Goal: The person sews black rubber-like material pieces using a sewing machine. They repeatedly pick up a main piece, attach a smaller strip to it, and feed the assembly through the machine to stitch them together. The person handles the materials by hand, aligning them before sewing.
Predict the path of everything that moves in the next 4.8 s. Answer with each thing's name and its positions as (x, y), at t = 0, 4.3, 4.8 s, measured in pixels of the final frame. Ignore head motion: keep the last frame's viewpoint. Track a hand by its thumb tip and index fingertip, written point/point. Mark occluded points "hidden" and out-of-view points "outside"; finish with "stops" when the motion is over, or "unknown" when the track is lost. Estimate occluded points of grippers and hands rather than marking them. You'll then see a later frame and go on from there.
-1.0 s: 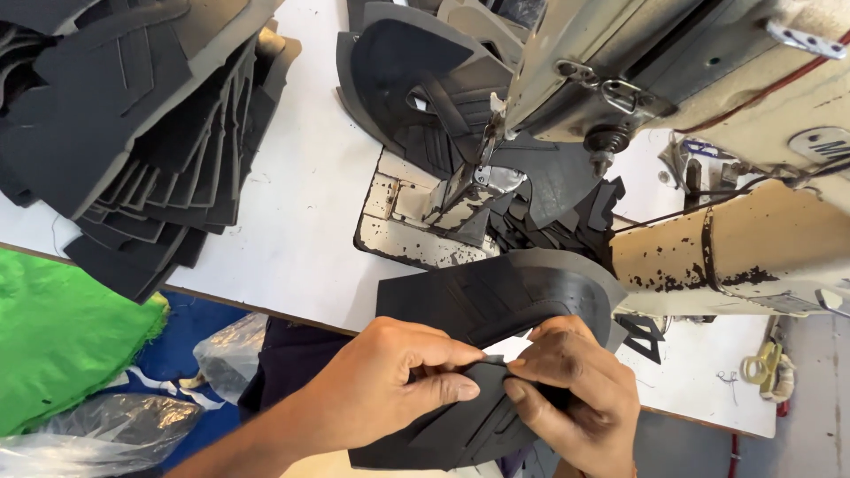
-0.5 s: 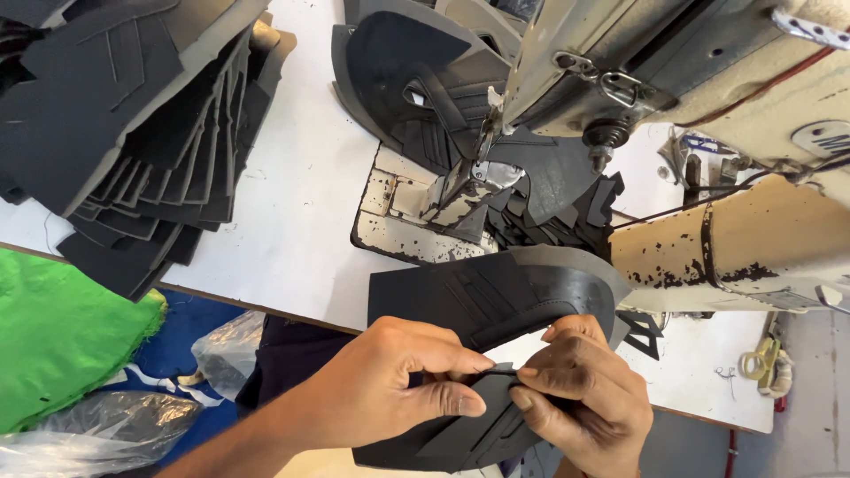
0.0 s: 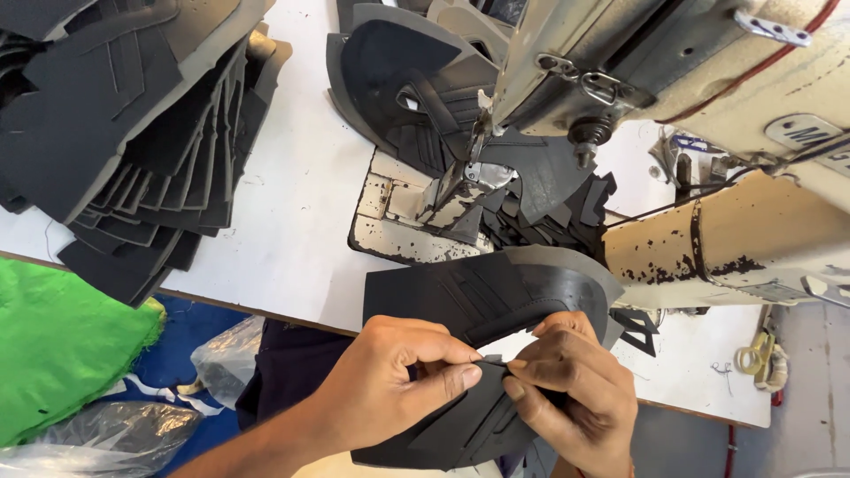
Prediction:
black shoe upper with grey rim: (491, 325) (398, 200) (398, 200)
right hand: (507, 382)/(521, 370) (464, 273)/(467, 267) (509, 339)/(509, 333)

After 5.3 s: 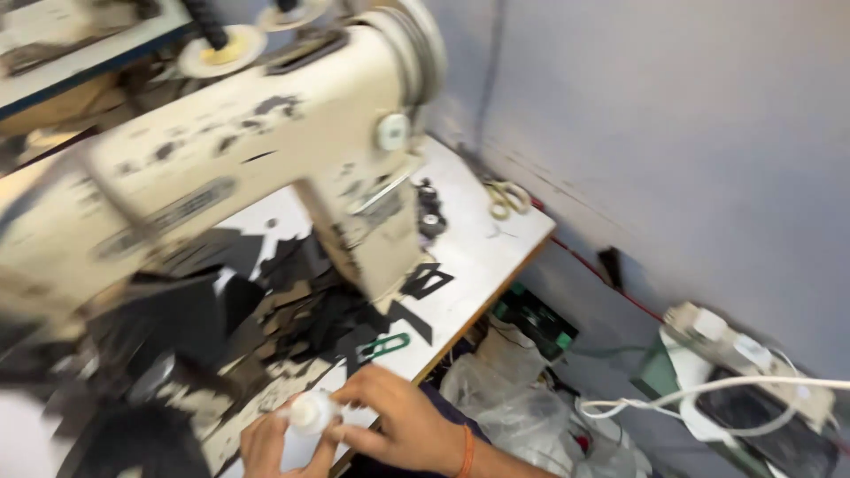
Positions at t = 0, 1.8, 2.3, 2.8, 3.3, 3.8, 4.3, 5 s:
black shoe upper with grey rim: (126, 445) (126, 445) (126, 445) outside outside (229, 435) (232, 468) outside
right hand: (335, 439)/(334, 400) (387, 30)/(399, 2) (266, 422)/(263, 418) (230, 473)/(224, 464) outside outside outside outside

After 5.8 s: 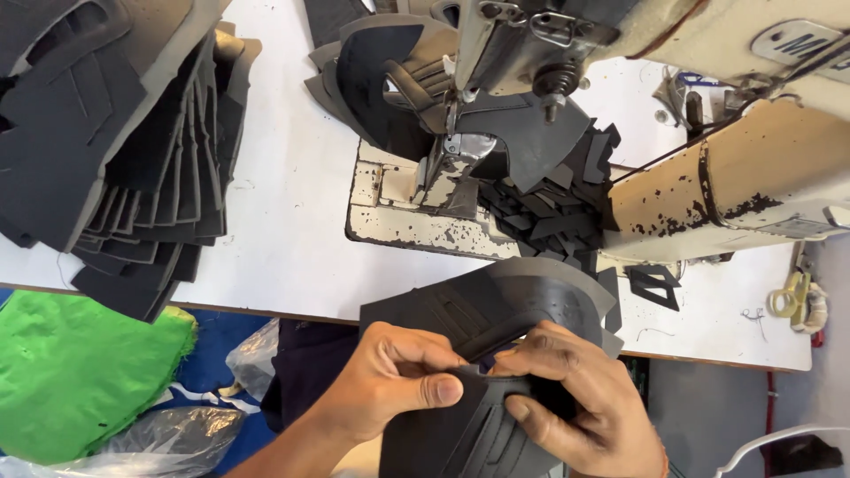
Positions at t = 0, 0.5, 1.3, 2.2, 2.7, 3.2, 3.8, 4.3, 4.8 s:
black shoe upper with grey rim: (485, 345) (486, 332) (497, 206) (435, 126) (450, 127) (441, 141) (430, 154) (444, 149) (433, 115)
black shoe upper with grey rim: (418, 96) (418, 96) (418, 96) (418, 96) (418, 96) outside outside outside outside
narrow black rubber strip: (470, 392) (469, 372) hidden (446, 190) (452, 192) (449, 177) (432, 179) (442, 183) (440, 165)
left hand: (455, 387)/(468, 382) (466, 364)/(465, 360) (475, 207)/(470, 196) (448, 148)/(450, 149) (457, 154)/(457, 148) (455, 142)/(449, 128) (435, 142)/(432, 140) (447, 143)/(437, 145) (447, 130)/(445, 126)
right hand: (510, 401)/(508, 356) (491, 369)/(501, 355) (506, 227)/(510, 194) (481, 177)/(474, 139) (764, 241)/(812, 244) (509, 105)/(487, 63) (579, 71)/(582, 76) (449, 193)/(473, 165) (449, 184)/(474, 156)

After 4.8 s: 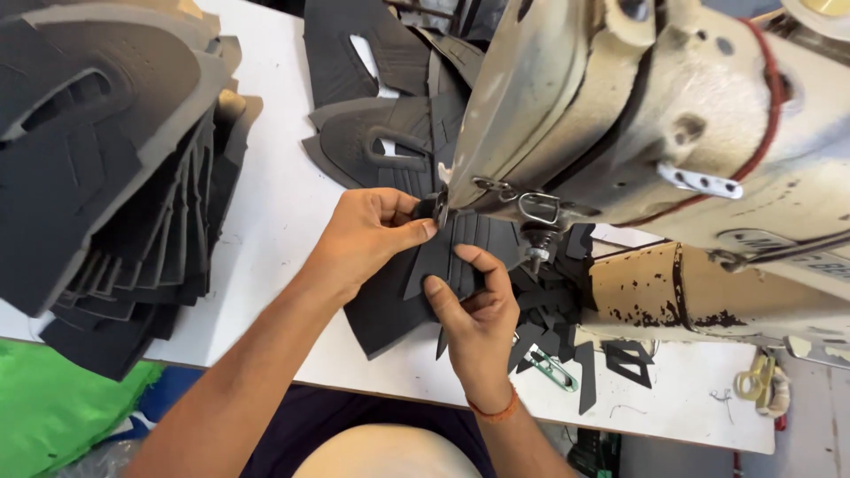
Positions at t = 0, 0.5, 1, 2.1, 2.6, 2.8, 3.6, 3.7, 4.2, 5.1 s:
black shoe upper with grey rim: (418, 219) (418, 220) (416, 222) (402, 196) (408, 200) (416, 221) (424, 194) (423, 191) (349, 317) (407, 296)
small black rubber patch: hidden hidden hidden hidden hidden hidden hidden hidden (262, 297) (421, 219)
left hand: (433, 228)/(432, 220) (432, 243)/(421, 239) (432, 242)/(424, 238) (432, 221)/(440, 198) (433, 221)/(432, 195) (432, 239)/(410, 222) (441, 201)/(431, 182) (440, 191)/(435, 174) (470, 447)/(473, 435) (436, 235)/(429, 233)
right hand: (433, 280)/(458, 251) (435, 281)/(461, 244) (438, 280)/(463, 244) (458, 244)/(467, 225) (466, 237)/(474, 222) (475, 261)/(482, 245) (449, 266)/(476, 225) (450, 263)/(478, 224) (444, 285)/(453, 253) (462, 267)/(464, 240)

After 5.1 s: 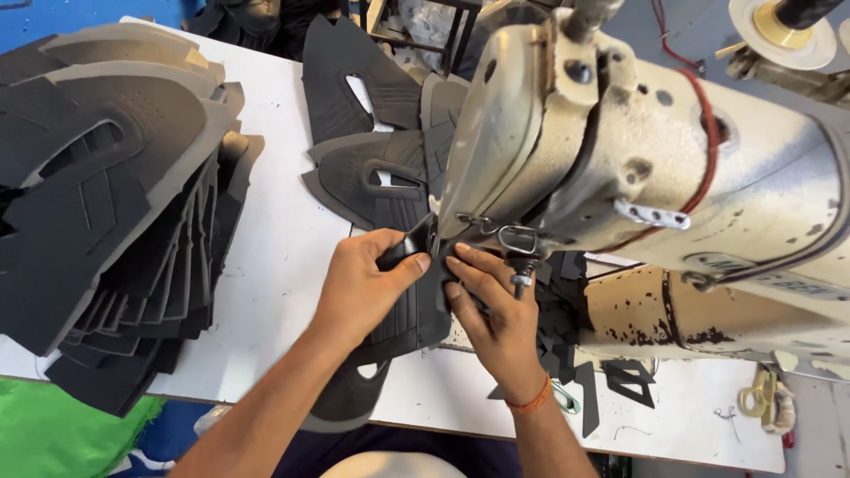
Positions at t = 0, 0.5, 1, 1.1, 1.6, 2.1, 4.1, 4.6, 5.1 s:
black shoe upper with grey rim: (398, 319) (392, 318) (387, 298) (389, 294) (351, 287) (368, 201) (399, 211) stops
black shoe upper with grey rim: (93, 179) (93, 179) (93, 179) (93, 179) (93, 179) (93, 179) hidden hidden (231, 129)
small black rubber patch: (409, 246) (411, 241) (406, 219) (408, 215) hidden hidden hidden hidden hidden
left hand: (424, 260)/(418, 259) (424, 263)/(407, 259) (422, 233)/(418, 230) (423, 228)/(420, 225) (447, 335)/(434, 325) (414, 242)/(413, 264) unknown
right hand: (449, 289)/(449, 264) (461, 308)/(460, 288) (445, 288)/(442, 273) (447, 283)/(444, 272) (441, 287)/(443, 272) (442, 327)/(444, 304) (465, 412)/(473, 404) (446, 426)/(455, 417) (478, 424)/(483, 419)

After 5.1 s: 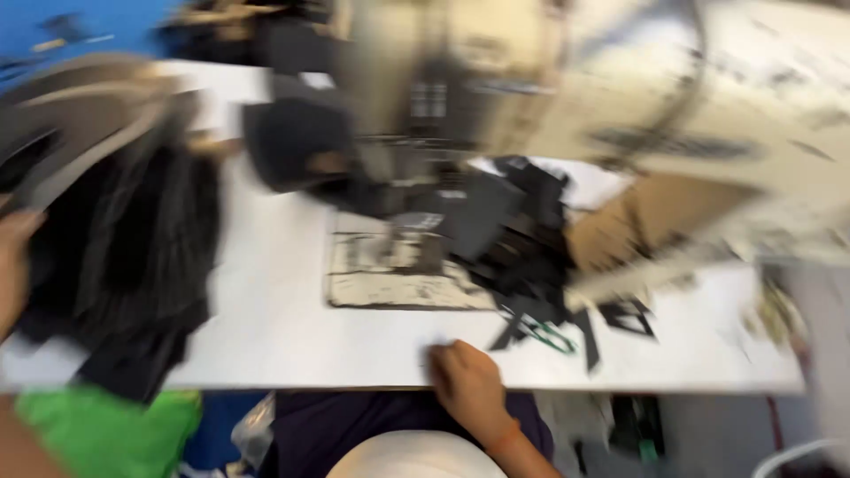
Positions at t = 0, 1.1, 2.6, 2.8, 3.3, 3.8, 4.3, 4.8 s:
black shoe upper with grey rim: (66, 153) (333, 382) (381, 342) (370, 345) (367, 358) (374, 351) (375, 357) (380, 350)
narrow black rubber strip: hidden (463, 195) (375, 367) (369, 365) (377, 382) (387, 370) (378, 378) (380, 363)
left hand: (21, 211)/(19, 194) (315, 431)/(311, 406) (361, 380)/(361, 354) (359, 374)/(351, 343) (362, 404)/(374, 371) (375, 388)/(379, 367) (368, 395)/(372, 376) (381, 376)/(383, 372)
right hand: (432, 365)/(435, 358) (464, 204)/(466, 186) (398, 375)/(389, 347) (393, 379)/(393, 346) (407, 383)/(403, 361) (415, 375)/(406, 344) (404, 388)/(403, 357) (401, 372)/(407, 345)

